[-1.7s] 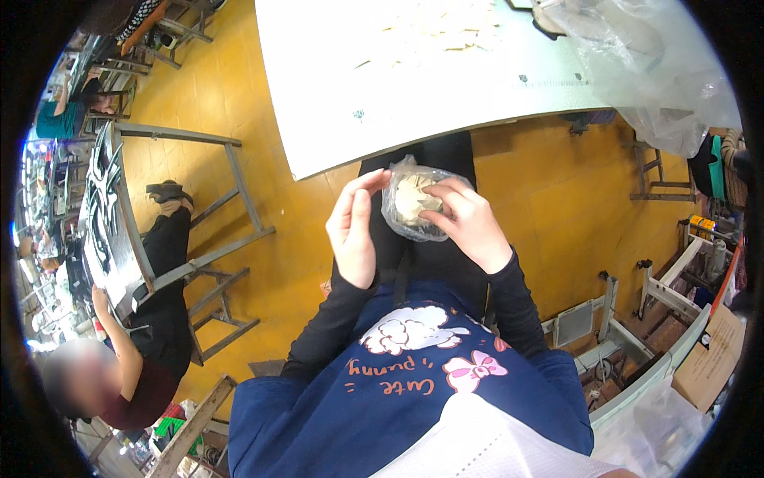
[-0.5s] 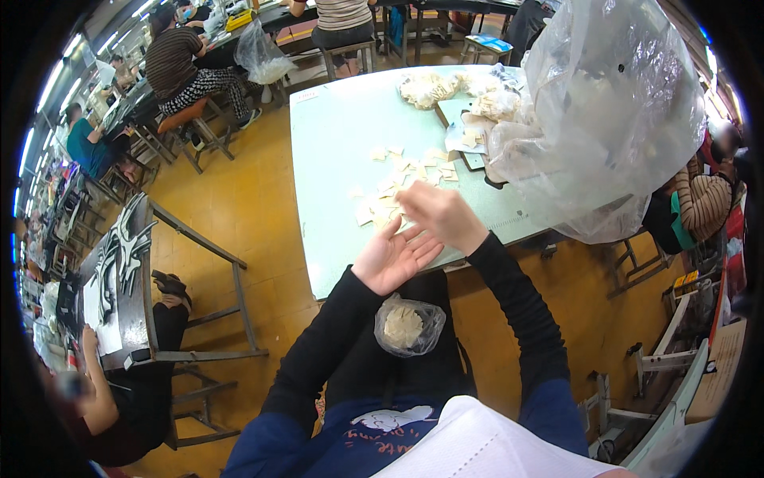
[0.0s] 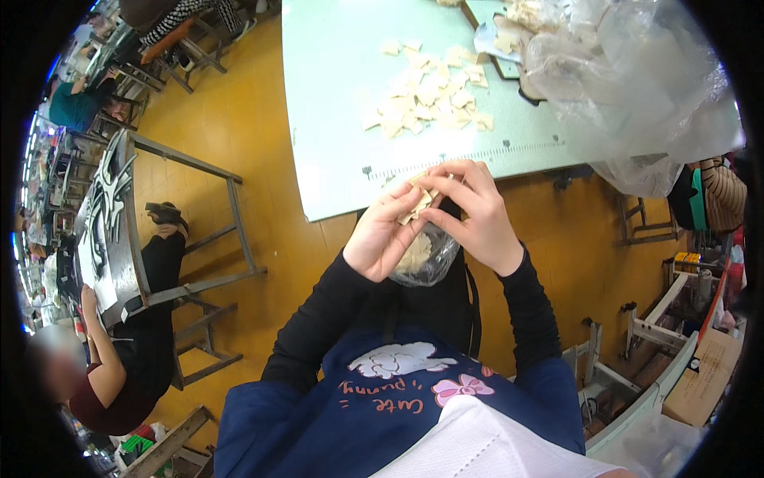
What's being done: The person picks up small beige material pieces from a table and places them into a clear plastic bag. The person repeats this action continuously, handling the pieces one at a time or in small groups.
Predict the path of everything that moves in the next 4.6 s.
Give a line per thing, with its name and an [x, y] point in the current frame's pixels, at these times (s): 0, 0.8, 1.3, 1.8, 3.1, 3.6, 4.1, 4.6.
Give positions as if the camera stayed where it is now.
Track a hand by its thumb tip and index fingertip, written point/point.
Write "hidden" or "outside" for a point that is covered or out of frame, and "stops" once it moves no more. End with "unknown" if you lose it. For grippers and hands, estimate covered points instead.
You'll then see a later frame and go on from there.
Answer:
bunch of small beige pieces: [415, 206] [402, 263] [374, 263] [395, 265] [404, 260] [395, 264] hidden hidden
left hand: [410, 186]/[428, 175] [402, 257]/[404, 252] [374, 252]/[387, 238] [400, 270]/[395, 233] [400, 268]/[409, 253] [397, 255]/[396, 236] [373, 229]/[405, 229] [430, 208]/[461, 212]
right hand: [429, 212]/[427, 181] [419, 261]/[412, 246] [421, 253]/[421, 246] [411, 265]/[409, 248] [412, 257]/[410, 245] [423, 254]/[420, 233] [486, 187]/[497, 163] [434, 151]/[443, 116]

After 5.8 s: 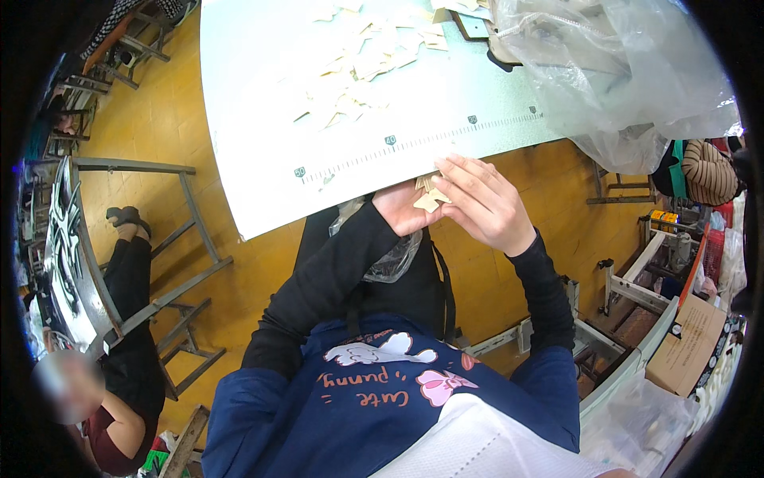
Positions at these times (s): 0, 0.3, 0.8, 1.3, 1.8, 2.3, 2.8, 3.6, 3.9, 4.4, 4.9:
bunch of small beige pieces: [431, 194] [431, 192] [388, 253] [360, 287] [322, 272] [345, 276] [333, 276] [342, 283] [351, 275] hidden hidden
left hand: [410, 152]/[455, 161] [422, 150]/[464, 163] [379, 215]/[408, 223] [348, 238]/[384, 247] [311, 235]/[355, 234] [321, 241]/[365, 229] [313, 234]/[355, 221] [337, 251]/[346, 209] [343, 247]/[356, 207] [316, 219]/[332, 212] [366, 167]/[405, 167]
right hand: [443, 207]/[438, 179] [451, 211]/[449, 189] [392, 250]/[391, 231] [365, 279]/[366, 266] [382, 256]/[390, 247] [352, 263]/[360, 253] [355, 284]/[348, 269] [350, 292]/[344, 260] [363, 276]/[363, 266] [391, 174]/[392, 136] [330, 142]/[320, 117]

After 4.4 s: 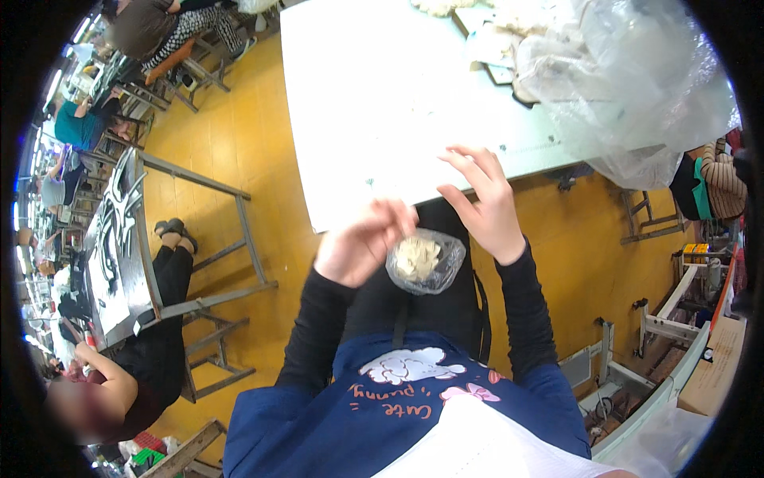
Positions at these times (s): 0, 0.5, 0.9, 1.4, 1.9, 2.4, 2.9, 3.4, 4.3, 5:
bunch of small beige pieces: hidden [387, 155] [418, 181] [424, 197] [428, 209] [432, 220] [427, 235] [364, 272] [379, 279] [396, 274]
left hand: [378, 218]/[391, 214] [416, 195]/[449, 195] [426, 188]/[461, 191] [423, 186]/[449, 185] [425, 186]/[454, 192] [427, 188]/[455, 191] [420, 211]/[452, 216] [359, 240]/[394, 233] [369, 245]/[410, 247] [382, 250]/[419, 242]
right hand: [438, 190]/[440, 159] [389, 167]/[382, 145] [435, 190]/[415, 166] [436, 209]/[417, 186] [442, 233]/[422, 211] [455, 239]/[445, 215] [446, 244]/[449, 223] [431, 257]/[433, 248] [431, 257]/[426, 250] [409, 273]/[402, 258]

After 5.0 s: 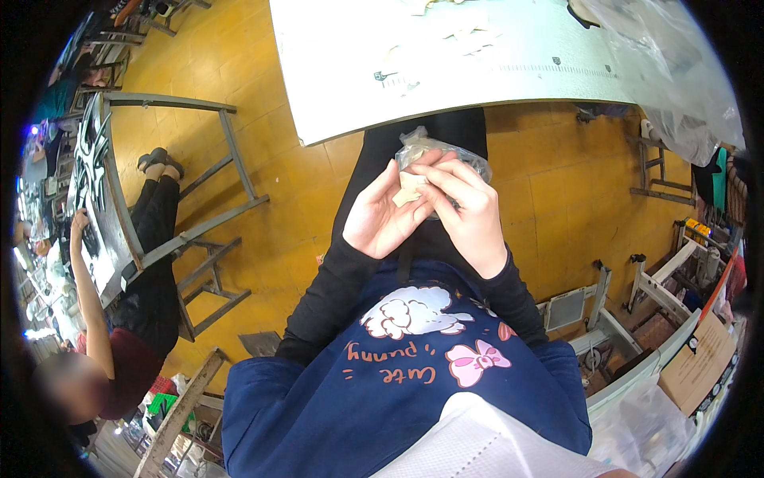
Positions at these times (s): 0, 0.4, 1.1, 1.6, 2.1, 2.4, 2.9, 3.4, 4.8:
bunch of small beige pieces: [408, 189] [413, 175] [392, 168] [363, 184] [372, 189] [388, 189] [406, 177] [387, 157] [439, 162]
left hand: [392, 158]/[437, 151] [403, 167]/[418, 159] [381, 158]/[394, 139] [347, 149]/[382, 135] [361, 154]/[394, 143] [378, 157]/[413, 147] [407, 144]/[437, 136] [385, 129]/[407, 120] [431, 118]/[474, 120]
right hand: [425, 188]/[418, 170] [426, 182]/[425, 166] [441, 186]/[442, 158] [451, 181]/[451, 162] [396, 113]/[377, 72] [437, 122]/[405, 89] [450, 109]/[432, 92] [460, 162]/[445, 155] [502, 35]/[495, 16]

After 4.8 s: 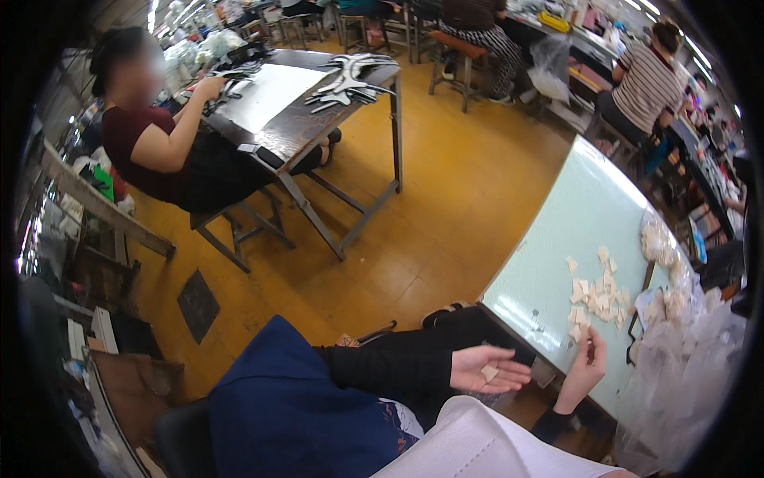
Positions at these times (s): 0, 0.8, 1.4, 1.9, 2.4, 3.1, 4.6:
left hand: [513, 349]/[528, 369] [493, 327]/[519, 353] [542, 334]/[547, 339] [563, 315]/[574, 302] [558, 310]/[556, 305] [529, 317]/[542, 312] [553, 310]/[554, 299]
right hand: [585, 339]/[592, 327] [512, 396]/[520, 386] [568, 335]/[577, 338] [550, 358]/[555, 354] [543, 368]/[554, 357] [536, 353]/[554, 333] [583, 323]/[588, 319]

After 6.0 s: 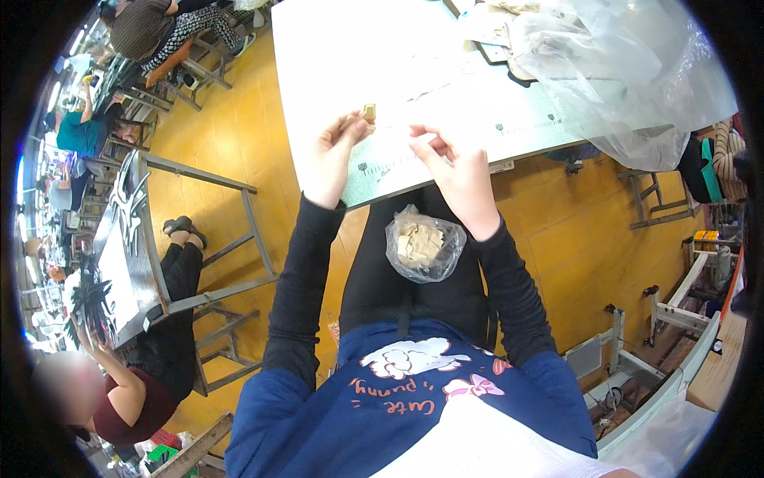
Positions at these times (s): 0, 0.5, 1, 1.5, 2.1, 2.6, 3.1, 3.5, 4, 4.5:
small beige piece: [369, 114] [392, 170] [433, 236] hidden hidden hidden hidden hidden hidden hidden
small beige piece: hidden hidden hidden hidden [394, 203] [425, 237] hidden hidden hidden hidden
small beige piece: hidden hidden hidden hidden hidden hidden hidden hidden [406, 87] [421, 100]
left hand: [363, 126]/[362, 112] [399, 179]/[396, 139] [358, 101]/[349, 87] [391, 174]/[374, 137] [376, 203]/[386, 193] [420, 251]/[430, 237] [398, 117]/[396, 99] [402, 108]/[398, 101] [406, 99]/[407, 61] [400, 105]/[411, 93]
right hand: [409, 153]/[410, 131] [404, 172]/[401, 158] [434, 238]/[428, 226] [417, 148]/[412, 128] [419, 170]/[409, 146] [426, 191]/[415, 172] [411, 97]/[415, 89] [446, 178]/[445, 176] [441, 222]/[440, 212] [427, 106]/[429, 91]

